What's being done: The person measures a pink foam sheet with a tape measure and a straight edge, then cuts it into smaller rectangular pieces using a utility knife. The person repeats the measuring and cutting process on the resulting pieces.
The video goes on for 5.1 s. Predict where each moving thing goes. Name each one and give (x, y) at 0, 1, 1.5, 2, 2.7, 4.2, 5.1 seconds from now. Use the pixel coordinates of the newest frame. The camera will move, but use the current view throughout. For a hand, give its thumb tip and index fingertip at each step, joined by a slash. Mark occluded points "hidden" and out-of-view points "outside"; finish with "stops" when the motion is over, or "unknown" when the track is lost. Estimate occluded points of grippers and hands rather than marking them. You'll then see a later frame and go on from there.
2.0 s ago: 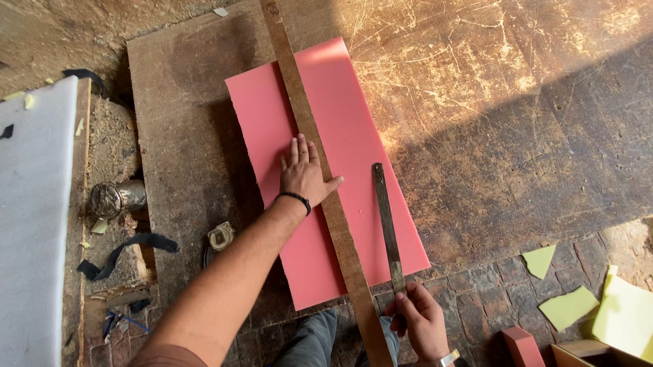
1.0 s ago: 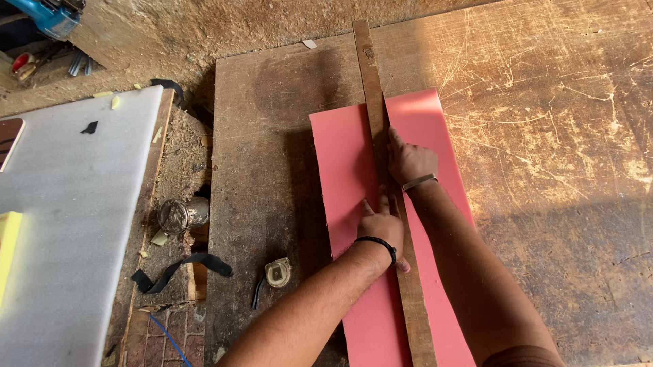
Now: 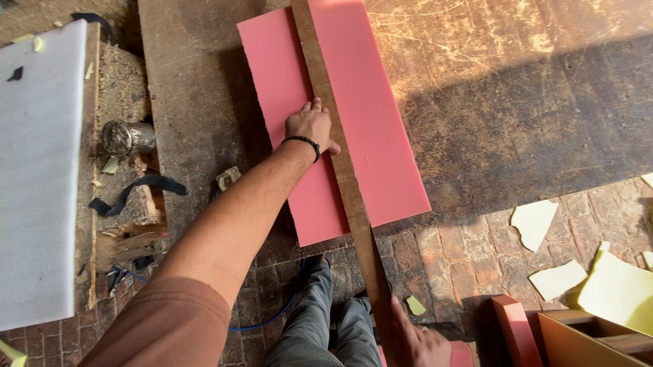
long wooden straight edge: (342, 163) (316, 97) (324, 114) (339, 155) (332, 134) (332, 136) (340, 156)
long metal cutting blade: (384, 270) (311, 26) (325, 80) (374, 240) (368, 149) (351, 183) (389, 283)
left hand: (338, 155)/(324, 97) (333, 169)/(320, 111) (337, 166)/(318, 111) (334, 160)/(321, 98) (336, 163)/(318, 101) (330, 160)/(317, 101) (335, 153)/(317, 95)
right hand: (411, 324)/(400, 295) (315, 40)/(312, 29) (331, 100)/(328, 82) (379, 277)/(381, 245) (404, 196)/(388, 197) (358, 209)/(355, 182) (403, 341)/(404, 307)

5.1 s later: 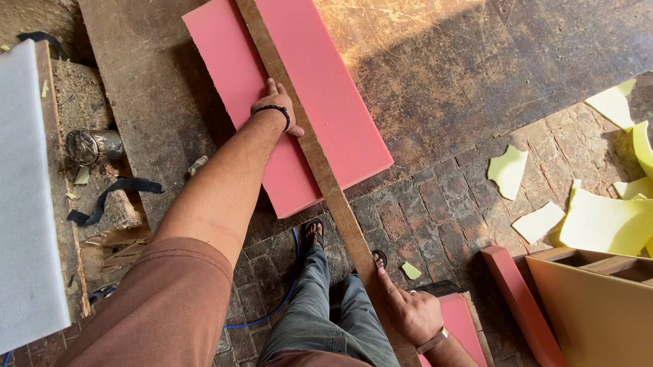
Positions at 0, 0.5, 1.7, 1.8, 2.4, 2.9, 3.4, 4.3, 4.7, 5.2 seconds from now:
pink foam sheet: (288, 94) (288, 94) (300, 96) (296, 100) (302, 162) (306, 214) (312, 198) (306, 199) (310, 198) (301, 201)
long wooden straight edge: (306, 138) (298, 139) (494, 29) (485, 23) (448, 19) stops
long metal cutting blade: (369, 250) (341, 185) (546, 61) (537, 56) (357, 71) (314, 159) (230, 237) (240, 222) (262, 218) (287, 212)
left hand: (302, 136)/(276, 83) (303, 142)/(286, 102) (371, 134)/(347, 102) (364, 151)/(343, 118) (308, 247)/(277, 277) (290, 257)/(293, 261) (297, 239)/(294, 244) (292, 236)/(290, 246) (294, 234)/(290, 248) (291, 240)/(288, 252)
right hand: (390, 301)/(386, 268) (368, 244)/(370, 235) (556, 112)/(553, 117) (559, 104)/(556, 107) (404, 87)/(404, 90) (375, 172)/(368, 172) (272, 216)/(251, 219) (265, 212)/(249, 212) (284, 207)/(266, 212) (305, 205)/(284, 211)

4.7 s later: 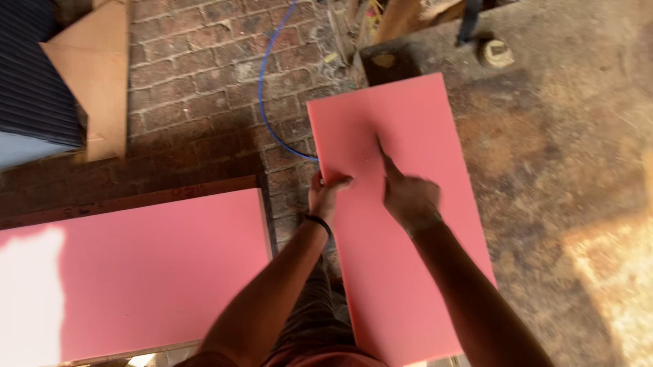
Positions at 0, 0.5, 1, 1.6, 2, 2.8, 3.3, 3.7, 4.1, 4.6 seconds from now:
pink foam sheet: (401, 222) (402, 214) (397, 216) (404, 219) (405, 231) (416, 247) (444, 225) (444, 225) (496, 208) (486, 192)
narrow pink foam strip: hidden hidden hidden hidden hidden (344, 201) (300, 192) (174, 247) (195, 274) hidden
long metal cutting blade: (381, 148) (382, 179) (381, 212) (394, 270) (392, 304) (401, 324) (406, 335) (409, 278) (499, 288) (464, 325)
left hand: (352, 179)/(334, 165) (346, 174)/(329, 163) (336, 168)/(325, 159) (332, 160)/(324, 154) (328, 157)/(317, 146) (332, 154)/(325, 151) (268, 151)/(262, 148) (165, 259)/(163, 262) (283, 229)/(280, 222) (376, 182)/(437, 131)
right hand: (390, 179)/(387, 154) (387, 202)/(384, 176) (383, 233)/(382, 209) (402, 305)/(399, 282) (401, 331)/(398, 304) outside outside/(416, 355) (426, 337)/(426, 314) (520, 344)/(520, 335) outside/(445, 363)

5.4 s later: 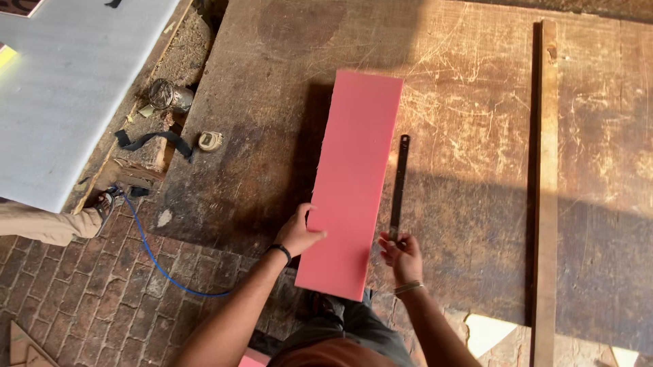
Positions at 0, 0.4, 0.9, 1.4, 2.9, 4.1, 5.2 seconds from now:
pink foam sheet: (352, 181) (334, 170) (334, 158) stops
long metal cutting blade: (399, 189) (370, 174) (368, 174) (343, 205) (352, 261) (292, 263) (293, 264)
tape measure: (209, 142) (209, 142) (209, 148) (290, 208) (290, 201) (295, 196) (297, 193)
left hand: (320, 238)/(308, 210) (303, 222)/(299, 200) (210, 161)/(215, 135) (292, 223)/(305, 208) (297, 208)/(296, 204) (305, 198)/(300, 196) (306, 199)/(302, 196)
right hand: (386, 244)/(390, 241) (370, 225)/(371, 221) (350, 221)/(353, 217) (311, 223)/(309, 224) (349, 254)/(348, 254) (294, 251)/(308, 231) (295, 257)/(310, 239)

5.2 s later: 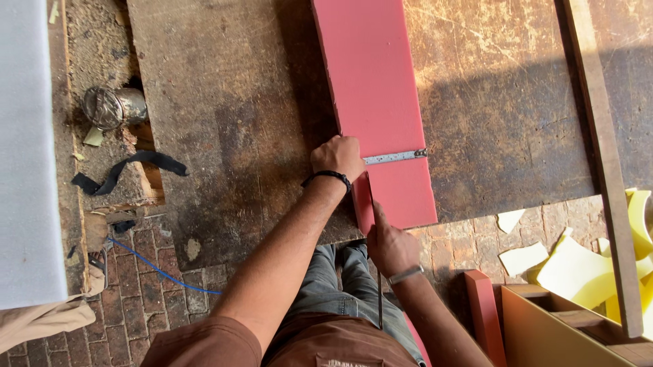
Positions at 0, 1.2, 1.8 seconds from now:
long metal cutting blade: (375, 234) (407, 217) (378, 158)
tape measure: (347, 161) (343, 83) (321, 12)
left hand: (357, 162)/(350, 160) (351, 75)/(352, 79) outside/(319, 4)
right hand: (374, 227)/(378, 202) (401, 202)/(409, 173) (375, 148)/(382, 119)

